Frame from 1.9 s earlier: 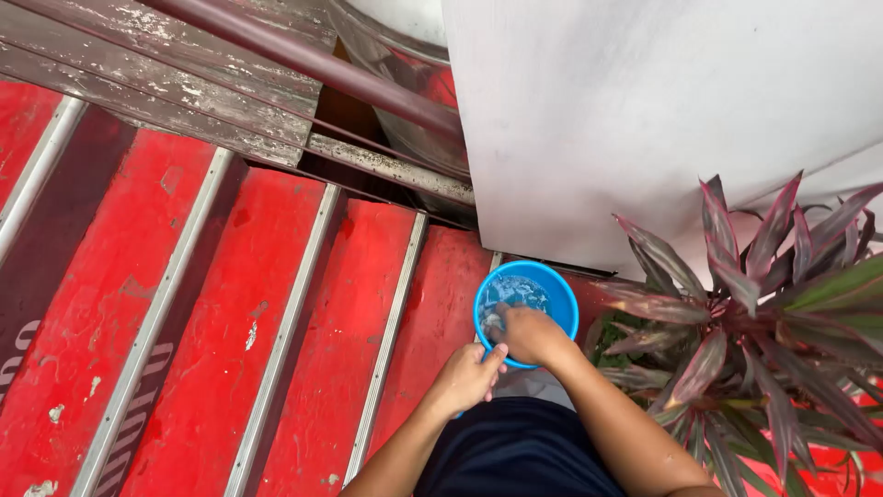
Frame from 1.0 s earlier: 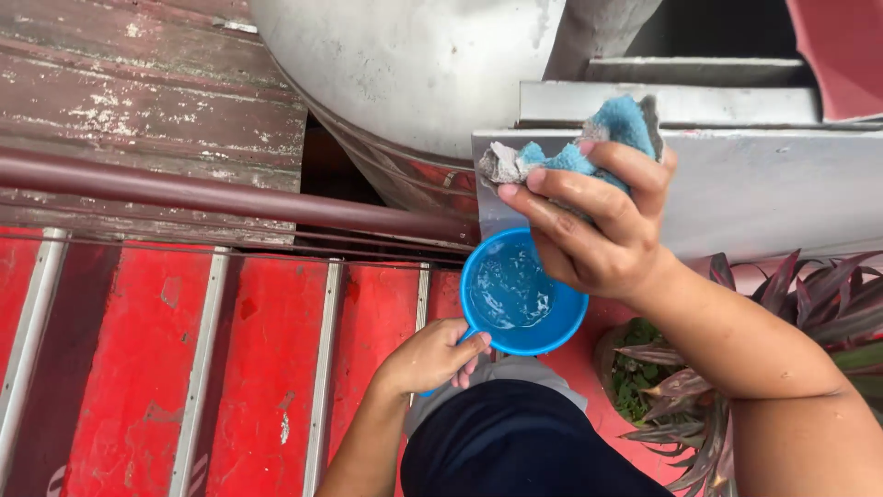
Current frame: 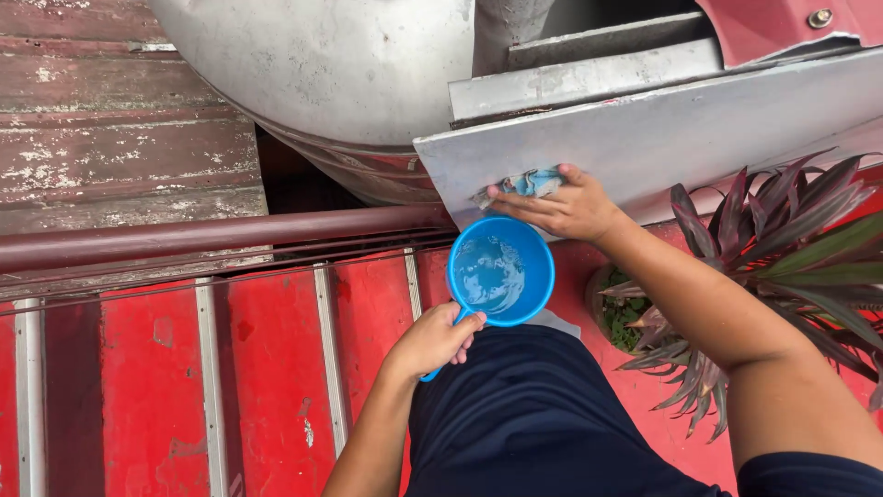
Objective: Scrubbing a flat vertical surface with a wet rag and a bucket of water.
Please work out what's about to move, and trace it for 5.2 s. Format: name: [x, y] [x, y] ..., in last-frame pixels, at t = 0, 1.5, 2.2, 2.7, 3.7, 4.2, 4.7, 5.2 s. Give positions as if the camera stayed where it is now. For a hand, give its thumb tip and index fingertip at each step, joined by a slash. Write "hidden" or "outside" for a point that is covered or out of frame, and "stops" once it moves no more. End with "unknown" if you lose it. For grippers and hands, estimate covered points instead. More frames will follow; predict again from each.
blue plastic water dipper: [501, 272] [640, 252] [763, 216] [769, 217] [781, 202] [777, 205] [765, 235] [753, 328]
blue and grey rag: [528, 185] [693, 228] outside outside outside outside [838, 191] [784, 329]
left hand: [482, 316]/[475, 333] [626, 296]/[617, 313] [731, 268]/[722, 280] [738, 255]/[731, 268] [758, 244]/[753, 256] [751, 246]/[746, 257] [741, 264]/[732, 274] [727, 346]/[711, 352]
right hand: [519, 203]/[492, 199] [706, 233]/[697, 212] outside [865, 112]/[876, 112] outside outside [865, 198]/[865, 183] [774, 340]/[768, 331]

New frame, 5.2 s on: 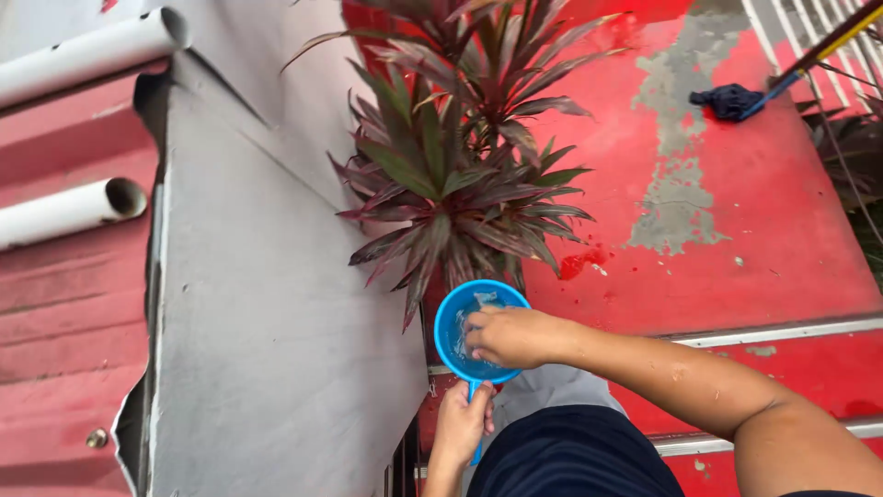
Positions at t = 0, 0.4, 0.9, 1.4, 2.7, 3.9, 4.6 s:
blue plastic water dipper: [481, 330] [527, 313] [645, 274] [723, 242] [708, 232] [660, 241] [572, 279]
blue and grey rag: [475, 335] [532, 313] [646, 273] [710, 234] [699, 235] [672, 240] [569, 299]
left hand: [488, 382]/[492, 398] [523, 355]/[519, 374] [633, 305]/[622, 325] [710, 272]/[699, 288] [696, 262]/[685, 281] [653, 272]/[650, 296] [576, 322]/[581, 351]
right hand: [480, 363]/[474, 353] [690, 319]/[691, 322] [724, 260]/[713, 260] [705, 258]/[704, 226] [717, 222]/[687, 221] [678, 237]/[657, 223] [584, 321]/[558, 298]

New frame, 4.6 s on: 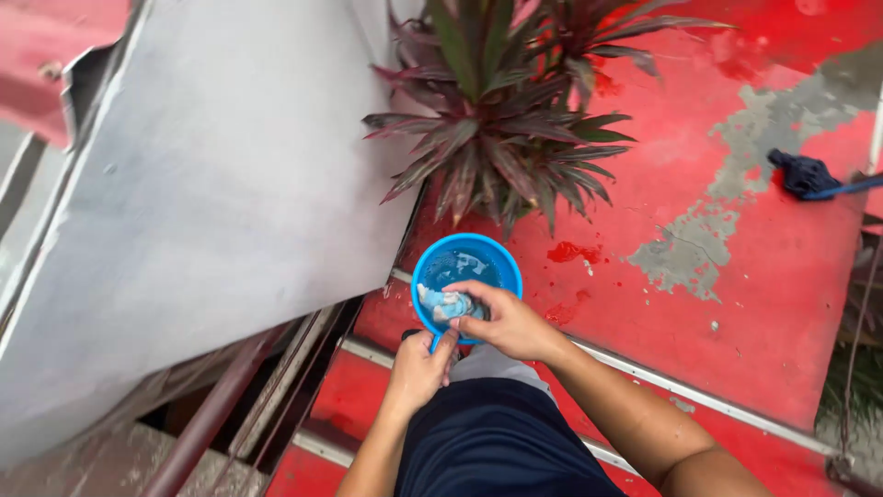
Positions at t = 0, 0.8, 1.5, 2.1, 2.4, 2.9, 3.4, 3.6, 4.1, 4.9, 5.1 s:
blue plastic water dipper: [466, 286] [260, 399] [227, 411] [232, 345] [243, 329] [251, 274] [283, 213] [292, 183] [308, 155] [414, 105] [456, 86]
blue and grey rag: [448, 305] [103, 372] [51, 399] [169, 220] [171, 177] [177, 187] [280, 231] [308, 206] [148, 56] [375, 56] [430, 45]
left hand: [454, 330]/[450, 358] [270, 446]/[288, 462] [256, 450]/[281, 460] [266, 383]/[292, 393] [276, 368]/[300, 378] [278, 313]/[301, 327] [307, 254]/[325, 274] [313, 225]/[332, 246] [317, 200]/[333, 221] [403, 153]/[408, 175] [438, 135]/[442, 158]
right hand: [452, 331]/[440, 301] [134, 406]/[115, 368] [106, 379]/[47, 378] [205, 214]/[173, 220] [198, 175]/[164, 171] [204, 185]/[170, 173] [295, 244]/[272, 243] [331, 223]/[298, 212] [191, 81]/[138, 53] [394, 95]/[369, 70] [454, 77]/[436, 52]

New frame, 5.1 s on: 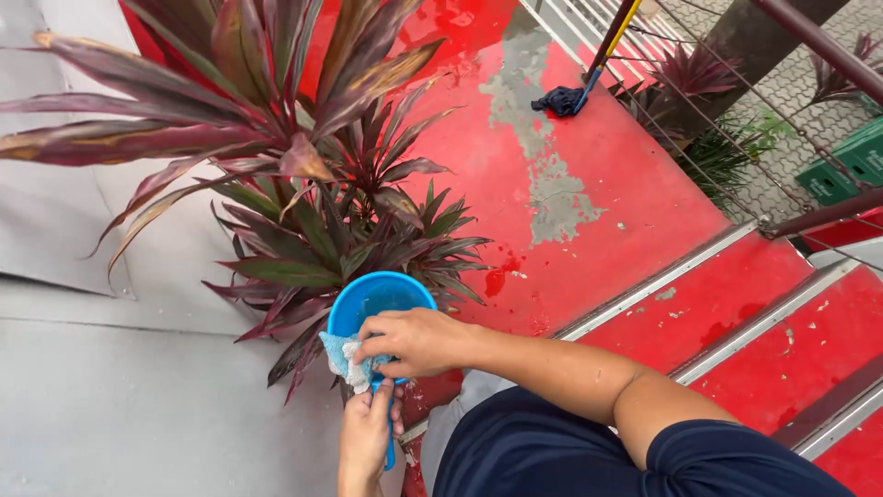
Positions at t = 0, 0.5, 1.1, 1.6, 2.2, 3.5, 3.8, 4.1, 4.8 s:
blue plastic water dipper: [382, 320] [422, 272] [445, 207] [446, 219] [439, 225] [434, 248] [437, 257] [441, 242] [367, 326]
blue and grey rag: [350, 358] [424, 274] [442, 213] [442, 222] [439, 222] [434, 250] [428, 268] [435, 254] [224, 370]
left hand: [388, 381]/[402, 396] [433, 325]/[443, 338] [442, 250]/[466, 267] [447, 260]/[466, 281] [443, 261]/[460, 286] [455, 289]/[463, 307] [457, 297]/[466, 316] [459, 285]/[469, 304] [393, 364]/[412, 380]
right hand: [385, 371]/[359, 364] [461, 285]/[444, 272] [474, 235]/[456, 221] [476, 243]/[457, 228] [471, 237]/[455, 225] [457, 275]/[437, 260] [448, 292]/[426, 274] [450, 280]/[428, 267] [270, 357]/[245, 361]

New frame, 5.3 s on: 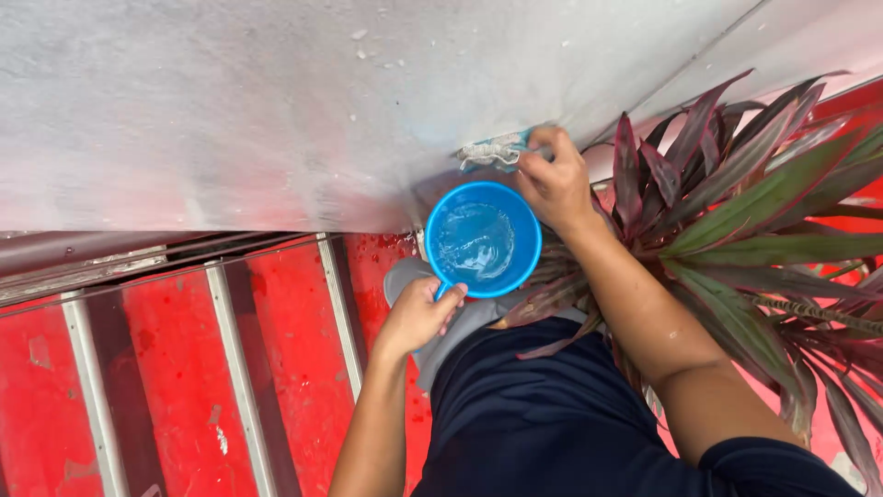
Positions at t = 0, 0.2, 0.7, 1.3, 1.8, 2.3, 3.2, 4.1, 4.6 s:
blue plastic water dipper: [483, 239] [484, 236] [498, 221] [509, 219] [514, 223] [513, 223] [408, 299] [348, 354] [388, 293]
blue and grey rag: [499, 149] [528, 121] [544, 153] [576, 155] [671, 49] [582, 142] [407, 298] [335, 363] [376, 295]
left hand: [464, 287]/[457, 307] [466, 284]/[462, 305] [479, 269]/[475, 290] [486, 270]/[482, 290] [491, 271]/[487, 294] [490, 273]/[488, 293] [419, 351]/[419, 359] [351, 405]/[352, 401] [380, 330]/[381, 333]
right hand: [519, 173]/[520, 164] [551, 141]/[537, 131] [563, 167]/[555, 152] [584, 170]/[586, 154] [679, 62]/[704, 46] [592, 158]/[601, 137] [429, 305]/[411, 290] [345, 383]/[337, 368] [382, 306]/[371, 291]

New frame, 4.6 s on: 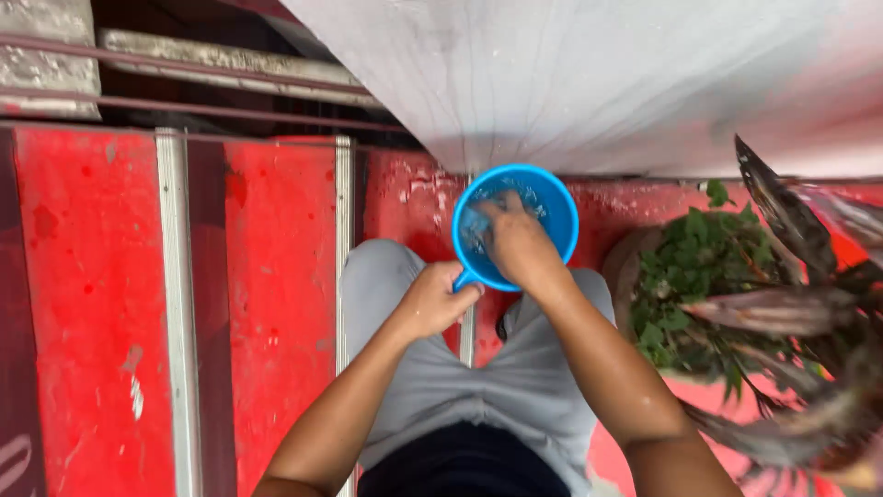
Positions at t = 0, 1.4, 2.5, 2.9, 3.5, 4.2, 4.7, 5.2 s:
blue plastic water dipper: [515, 226] [436, 224] [469, 219] [467, 238] [442, 227] [434, 239] [420, 234] [432, 233]
blue and grey rag: [481, 225] [476, 95] [524, 141] [606, 118] [432, 232] [426, 212] [456, 174] [497, 145]
left hand: [479, 288]/[475, 293] [383, 262]/[395, 275] [418, 257]/[428, 270] [419, 270]/[424, 282] [415, 275]/[413, 283] [408, 294]/[408, 295] [395, 290]/[393, 294] [399, 287]/[396, 291]
right hand: [486, 246]/[475, 214] [480, 105]/[461, 90] [529, 160]/[529, 142] [623, 129]/[633, 109] [449, 234]/[441, 219] [420, 232]/[429, 179] [466, 186]/[453, 173] [512, 155]/[498, 138]

